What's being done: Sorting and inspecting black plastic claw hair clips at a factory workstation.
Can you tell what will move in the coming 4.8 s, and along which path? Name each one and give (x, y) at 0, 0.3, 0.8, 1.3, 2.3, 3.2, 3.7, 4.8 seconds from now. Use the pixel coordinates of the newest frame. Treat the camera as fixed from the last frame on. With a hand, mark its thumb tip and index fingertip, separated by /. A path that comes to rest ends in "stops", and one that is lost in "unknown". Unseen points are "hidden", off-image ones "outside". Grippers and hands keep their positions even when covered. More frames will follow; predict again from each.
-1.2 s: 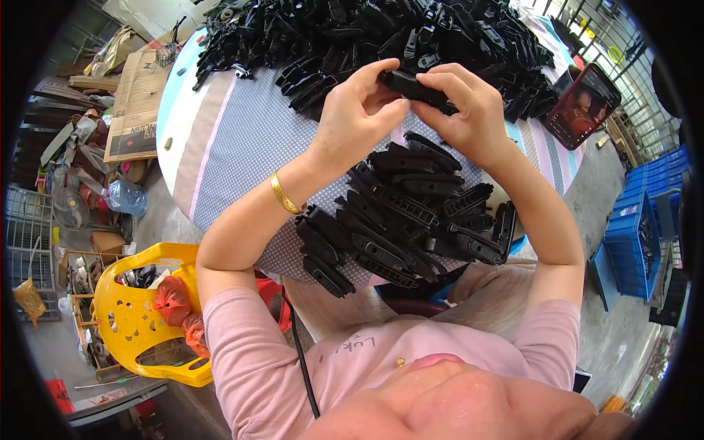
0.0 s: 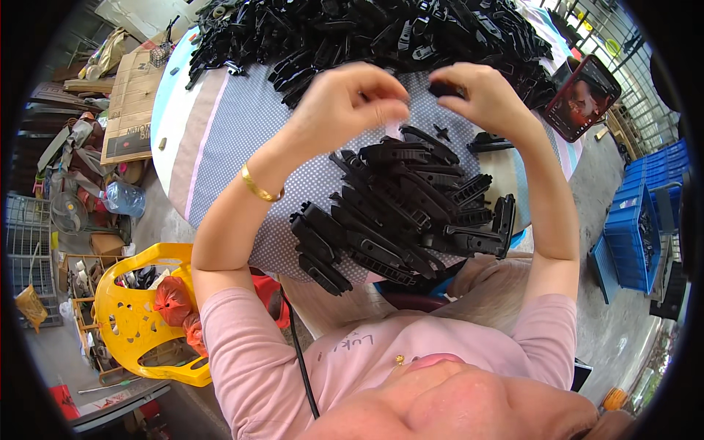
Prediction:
black plastic hair clip: hidden (363, 71) (395, 100) (398, 100) hidden hidden hidden hidden
small black plastic clip piece: (445, 89) (437, 66) (415, 94) (414, 102) hidden hidden hidden hidden
black plastic hair clip: hidden hidden hidden hidden hidden (346, 46) (407, 71) (402, 79)
small black plastic clip piece: hidden (409, 106) hidden hidden (411, 107) (405, 75) (423, 75) (417, 84)
left hand: (401, 139)/(403, 113) (360, 84)/(355, 73) (375, 72)/(394, 89) (397, 114)/(393, 83) (379, 88)/(384, 82) (324, 40)/(345, 63) (380, 70)/(401, 76) (398, 88)/(396, 63)
right hand: (446, 105)/(437, 79) (446, 63)/(434, 49) (412, 108)/(402, 77) (411, 112)/(406, 63) (416, 113)/(405, 94) (408, 96)/(403, 68) (418, 87)/(418, 55) (414, 100)/(416, 74)

